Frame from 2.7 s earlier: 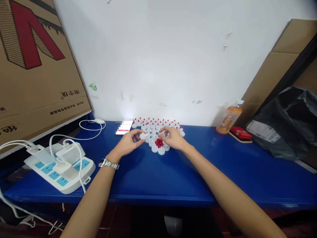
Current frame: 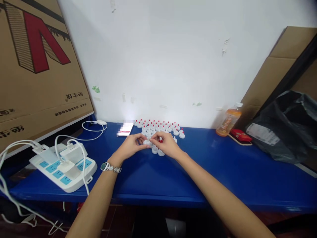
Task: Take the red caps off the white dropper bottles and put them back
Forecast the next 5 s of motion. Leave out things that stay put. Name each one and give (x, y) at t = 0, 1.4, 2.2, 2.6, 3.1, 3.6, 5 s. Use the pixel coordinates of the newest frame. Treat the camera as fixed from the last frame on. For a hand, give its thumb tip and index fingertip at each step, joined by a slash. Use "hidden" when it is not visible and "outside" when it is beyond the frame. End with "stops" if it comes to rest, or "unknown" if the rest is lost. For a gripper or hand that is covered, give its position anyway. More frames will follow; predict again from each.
white dropper top: (147, 142) (143, 128) (155, 132) (152, 135) (152, 132) (141, 129) (145, 126)
left hand: (151, 147)/(147, 142) (143, 134)/(142, 127) (157, 137)/(154, 136) (151, 131)/(146, 141) (155, 132)/(152, 138) (142, 122)/(146, 131) (140, 142)/(141, 142)
right hand: (151, 140)/(151, 141) (147, 123)/(149, 126) (156, 128)/(163, 137) (155, 132)/(158, 142) (156, 133)/(157, 142) (161, 130)/(164, 139) (145, 122)/(145, 122)

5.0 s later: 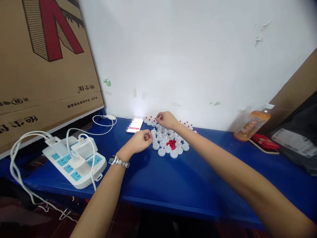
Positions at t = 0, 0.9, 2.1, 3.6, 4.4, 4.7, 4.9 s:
white dropper top: hidden (168, 136) (155, 139) (151, 121) hidden hidden hidden
left hand: (152, 141)/(153, 141) (171, 142)/(168, 134) (161, 143)/(158, 139) (153, 139)/(150, 140) (174, 141)/(173, 135) (174, 140)/(171, 140) (173, 138)/(169, 144)
right hand: (157, 120)/(157, 120) (173, 136)/(173, 140) (171, 141)/(170, 139) (151, 118)/(152, 120) (173, 129)/(174, 140) stops

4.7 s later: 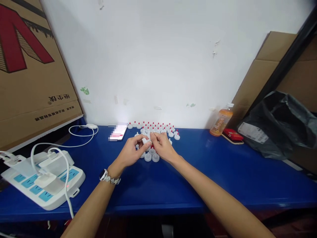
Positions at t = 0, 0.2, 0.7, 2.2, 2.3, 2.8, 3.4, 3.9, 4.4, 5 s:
white dropper top: (146, 141) (145, 141) (143, 142) (140, 142) (140, 143) (141, 130) (139, 131) (138, 133) hidden hidden
left hand: (152, 143)/(150, 143) (150, 141)/(148, 147) (149, 144)/(147, 145) (145, 143)/(146, 140) (145, 143)/(146, 141) (137, 137)/(135, 135) (137, 143)/(134, 149) (139, 145)/(135, 150) (139, 142)/(137, 146) (158, 143)/(158, 135)
right hand: (151, 134)/(155, 145) (150, 135)/(153, 145) (147, 134)/(154, 145) (145, 144)/(145, 144) (145, 142)/(146, 145) (144, 128)/(144, 129) (138, 128)/(138, 130) (136, 129)/(138, 131) (137, 123)/(138, 123) (159, 133)/(160, 139)

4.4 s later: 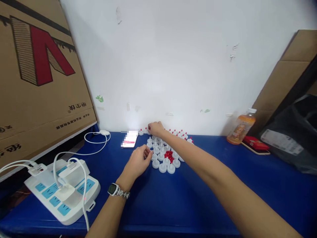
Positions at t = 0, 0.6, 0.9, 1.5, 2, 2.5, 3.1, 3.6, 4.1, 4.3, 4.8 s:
white dropper top: hidden (172, 148) (175, 146) (174, 145) (165, 142) (182, 152) (185, 152) hidden hidden hidden hidden
white dropper top: hidden hidden hidden hidden hidden hidden hidden (145, 131) (150, 137) (164, 145) (174, 140)
left hand: (153, 151)/(151, 154) (175, 153)/(174, 144) (180, 148)/(179, 144) (179, 146)/(178, 144) (167, 142)/(164, 140) (179, 152)/(174, 145) (161, 144)/(158, 148) (151, 156)/(147, 162) (150, 145)/(146, 145) (165, 151)/(160, 138) (174, 142)/(173, 137)
right hand: (149, 129)/(150, 130) (176, 142)/(177, 149) (179, 139)/(181, 148) (177, 137)/(181, 150) (174, 147)/(176, 150) (185, 151)/(186, 151) (186, 154)/(185, 153) (144, 132)/(144, 128) (151, 132)/(154, 135) (168, 140)/(171, 147) (180, 132)/(180, 143)

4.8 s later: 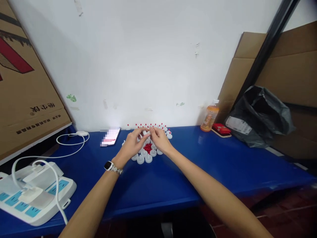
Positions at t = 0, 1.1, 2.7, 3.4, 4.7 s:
white dropper top: (147, 134) (161, 139) hidden hidden hidden
white dropper top: hidden hidden (127, 128) (142, 143) (151, 142)
left hand: (147, 135)/(147, 131) (145, 139)/(145, 139) (126, 141)/(125, 146) (145, 146)/(147, 140) (154, 147)/(150, 133)
right hand: (152, 126)/(153, 136) (160, 138)/(158, 139) (127, 127)/(128, 125) (146, 140)/(148, 146) (154, 139)/(154, 140)

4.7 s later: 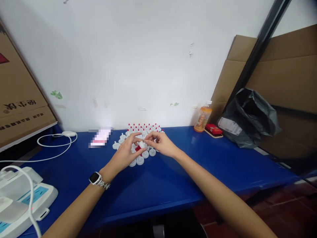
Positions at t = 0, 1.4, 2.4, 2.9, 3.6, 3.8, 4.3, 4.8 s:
white dropper top: (142, 144) (158, 142) hidden hidden hidden hidden hidden hidden
white dropper top: hidden hidden hidden (133, 130) (136, 138) (135, 137) (120, 134) (130, 139)
left hand: (145, 149)/(142, 134) (136, 139)/(136, 141) (129, 138)/(130, 139) (127, 137)/(127, 139) (137, 140)/(136, 135) (138, 141)/(137, 136) (121, 137)/(120, 131) (133, 142)/(129, 132)
right hand: (145, 141)/(145, 141) (160, 141)/(157, 142) (137, 139)/(136, 134) (135, 129)/(135, 129) (140, 132)/(142, 139) (139, 137)/(142, 144) (143, 137)/(147, 143) (131, 137)/(133, 138)

